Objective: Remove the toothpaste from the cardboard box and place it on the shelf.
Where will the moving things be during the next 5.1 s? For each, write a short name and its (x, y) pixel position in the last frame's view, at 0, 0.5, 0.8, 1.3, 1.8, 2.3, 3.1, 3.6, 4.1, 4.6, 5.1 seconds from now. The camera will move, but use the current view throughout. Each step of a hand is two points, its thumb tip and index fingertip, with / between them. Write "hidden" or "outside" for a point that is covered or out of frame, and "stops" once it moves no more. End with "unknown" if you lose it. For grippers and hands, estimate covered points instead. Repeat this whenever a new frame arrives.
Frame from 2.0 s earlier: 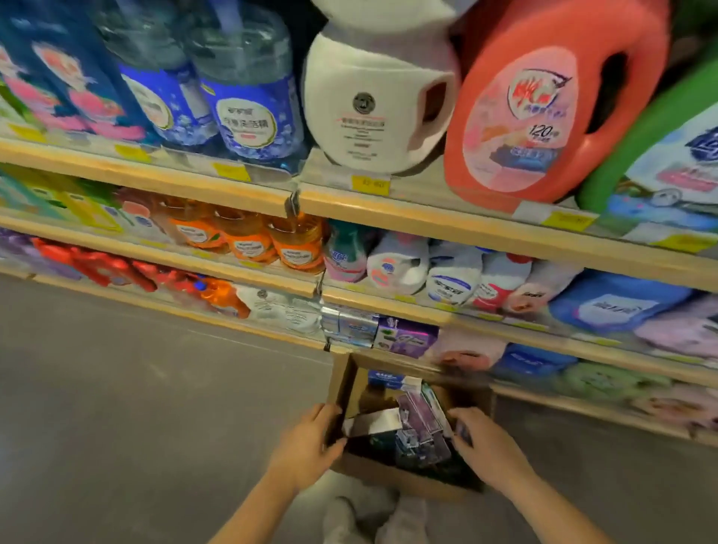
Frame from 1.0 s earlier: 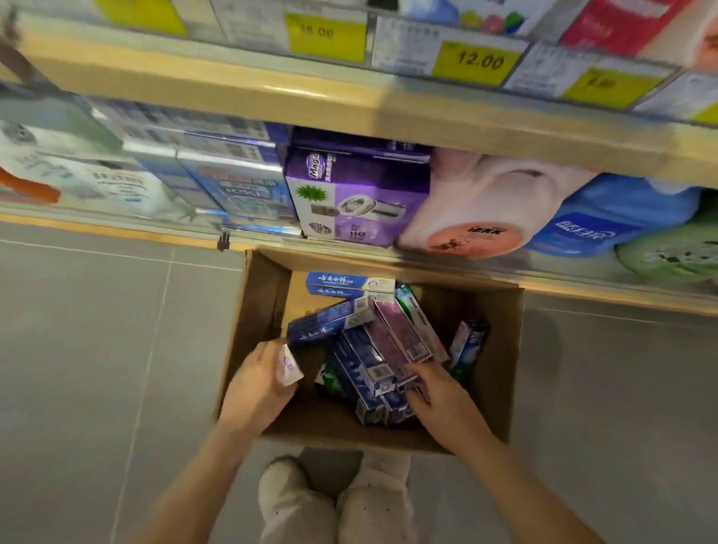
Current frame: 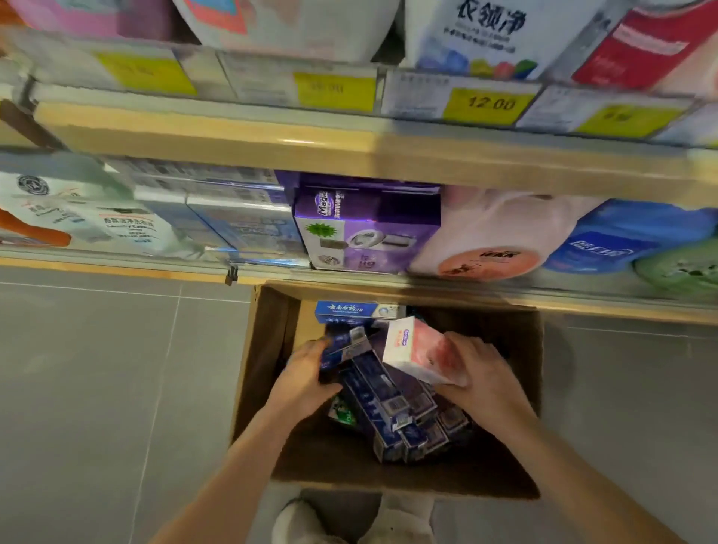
white and pink toothpaste boxes: (424, 351) (401, 357) (397, 403) hidden hidden hidden hidden hidden hidden hidden hidden
blue and white toothpaste boxes: (346, 348) (343, 353) (260, 376) hidden hidden hidden hidden hidden hidden hidden hidden
left hand: (340, 379)/(331, 335) (327, 380)/(323, 341) (216, 478)/(192, 417) unknown
right hand: (430, 380)/(442, 327) (412, 383)/(427, 324) (425, 479)/(445, 335) unknown

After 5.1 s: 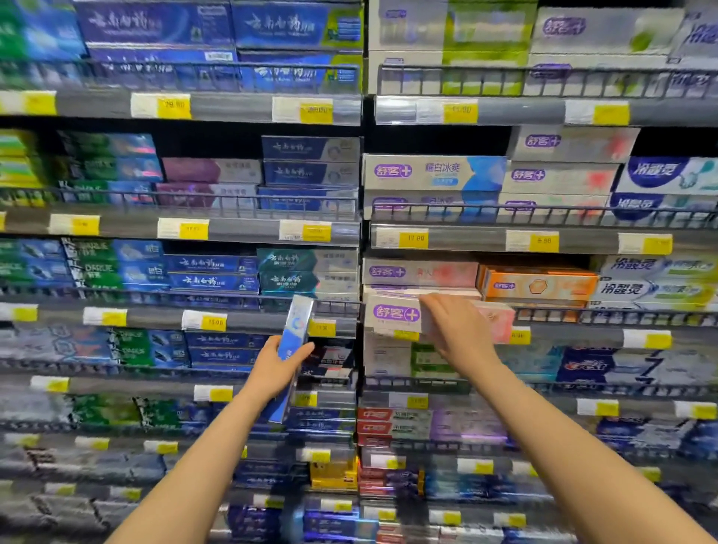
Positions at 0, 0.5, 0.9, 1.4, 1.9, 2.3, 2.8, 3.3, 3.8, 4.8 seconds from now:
white and pink toothpaste boxes: (435, 316) (420, 282) stops
blue and white toothpaste boxes: (289, 353) (287, 344) (300, 343) (310, 339) (325, 347) (346, 361) (362, 371) (357, 452) (289, 351) (274, 179)
left hand: (311, 343)/(297, 340) (305, 336)/(293, 333) (318, 336)/(306, 333) (327, 332)/(315, 328) (344, 347)/(334, 335) (339, 382)/(333, 359) (312, 365)/(313, 357) (317, 442)/(316, 436) (259, 344)/(256, 341) (212, 204)/(213, 194)
right hand: (434, 341)/(425, 303) (422, 297)/(411, 269) (414, 304)/(409, 268) (424, 303)/(413, 266) (391, 319)/(377, 277) (373, 359)/(370, 333) (407, 367)/(408, 345) (395, 450)/(391, 401) (317, 365)/(309, 330) (293, 192)/(286, 169)

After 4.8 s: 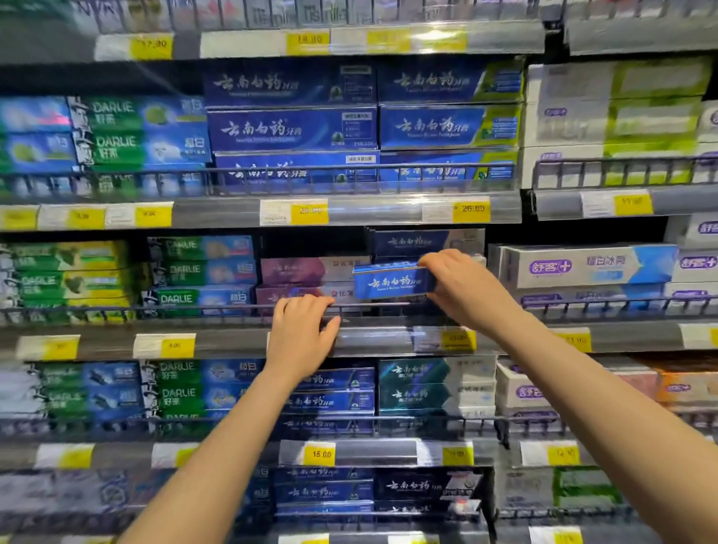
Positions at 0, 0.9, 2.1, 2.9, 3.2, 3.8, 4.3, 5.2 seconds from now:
blue and white toothpaste boxes: (404, 280) (424, 306) (434, 305) hidden hidden hidden hidden hidden
left hand: (336, 314)/(331, 301) (380, 304)/(381, 280) (401, 377)/(403, 353) outside unknown
right hand: (435, 296)/(426, 271) (437, 291)/(435, 288) (468, 372)/(465, 351) unknown

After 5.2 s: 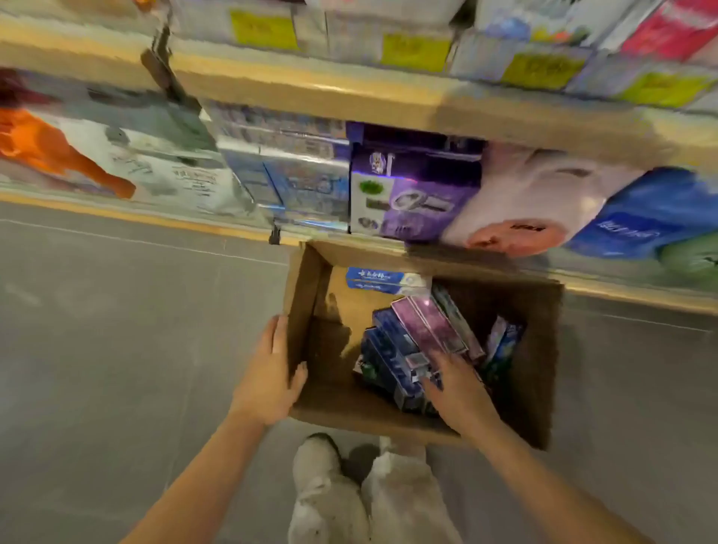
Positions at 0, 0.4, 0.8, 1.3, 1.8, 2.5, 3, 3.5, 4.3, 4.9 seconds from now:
blue and white toothpaste box: (397, 337) (393, 342) (351, 372) (270, 375) (277, 385) hidden hidden hidden hidden hidden
blue and white toothpaste box: hidden hidden (404, 346) (404, 346) (420, 369) hidden hidden hidden hidden hidden
left hand: (303, 360)/(282, 312) (316, 378)/(297, 330) (362, 412)/(375, 352) (289, 384)/(278, 347) (297, 401)/(281, 365) unknown
right hand: (420, 372)/(425, 341) (410, 366)/(412, 345) (405, 411)/(395, 373) (415, 387)/(425, 355) (431, 391)/(434, 360) unknown

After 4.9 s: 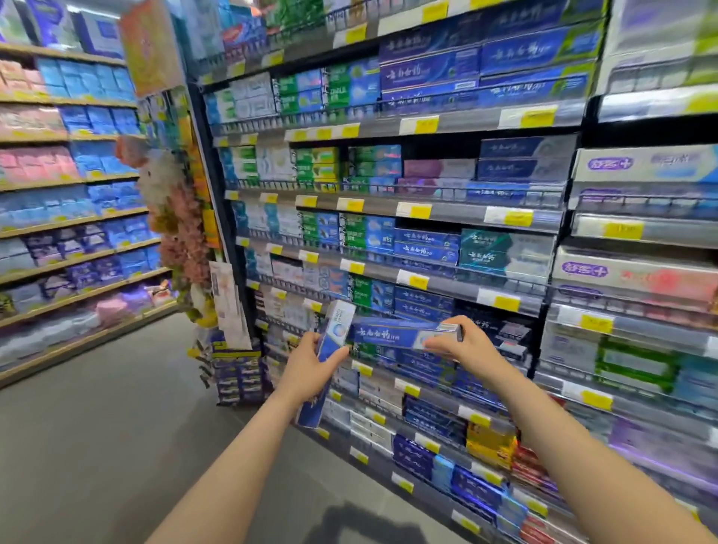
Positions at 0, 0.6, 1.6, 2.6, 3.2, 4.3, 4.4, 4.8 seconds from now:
blue and white toothpaste box: (325, 361) (373, 310) (413, 240) (420, 233) (411, 213) (417, 218) (419, 217) (457, 226)
blue and white toothpaste box: (404, 334) (431, 297) (452, 216) (455, 218) (487, 165) (500, 169) stops
left hand: (348, 344)/(329, 342) (388, 288)/(373, 284) (409, 215)/(403, 213) (420, 218)/(415, 203) (416, 188)/(403, 192) (428, 193)/(415, 195) (428, 193)/(415, 195) (460, 214)/(447, 207)
right hand: (424, 337)/(437, 330) (445, 297)/(456, 296) (466, 211)/(479, 216) (473, 236)/(482, 209) (515, 184)/(510, 153) (503, 179)/(506, 159) (501, 178)/(506, 157) (467, 216)/(460, 193)

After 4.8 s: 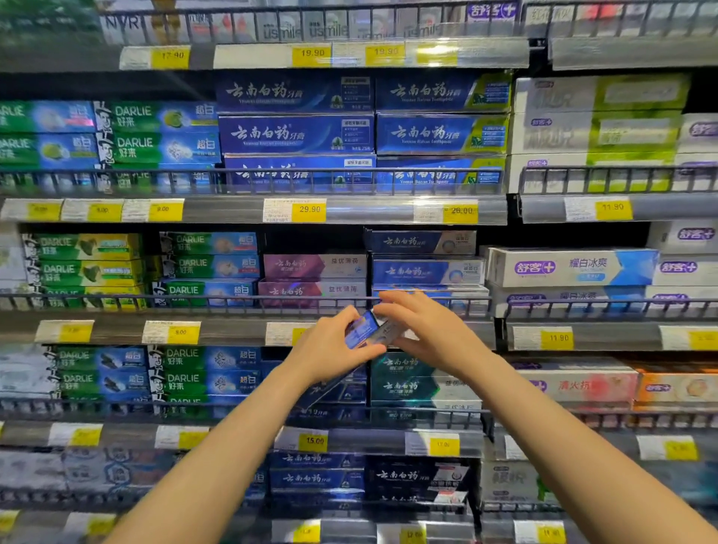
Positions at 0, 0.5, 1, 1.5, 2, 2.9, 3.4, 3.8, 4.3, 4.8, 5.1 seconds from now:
blue and white toothpaste box: (353, 342) (407, 342) (418, 318) (412, 276) (415, 277) (436, 272) (436, 272) hidden hidden hidden hidden
left hand: (384, 344)/(360, 332) (365, 342)/(356, 330) (369, 290)/(374, 306) (351, 290)/(355, 284) (352, 291)/(356, 288) (398, 382)/(397, 367) outside unknown
right hand: (392, 344)/(377, 311) (451, 342)/(456, 318) (441, 343)/(432, 306) (430, 293)/(427, 259) (430, 289)/(433, 261) (492, 401)/(495, 370) outside unknown

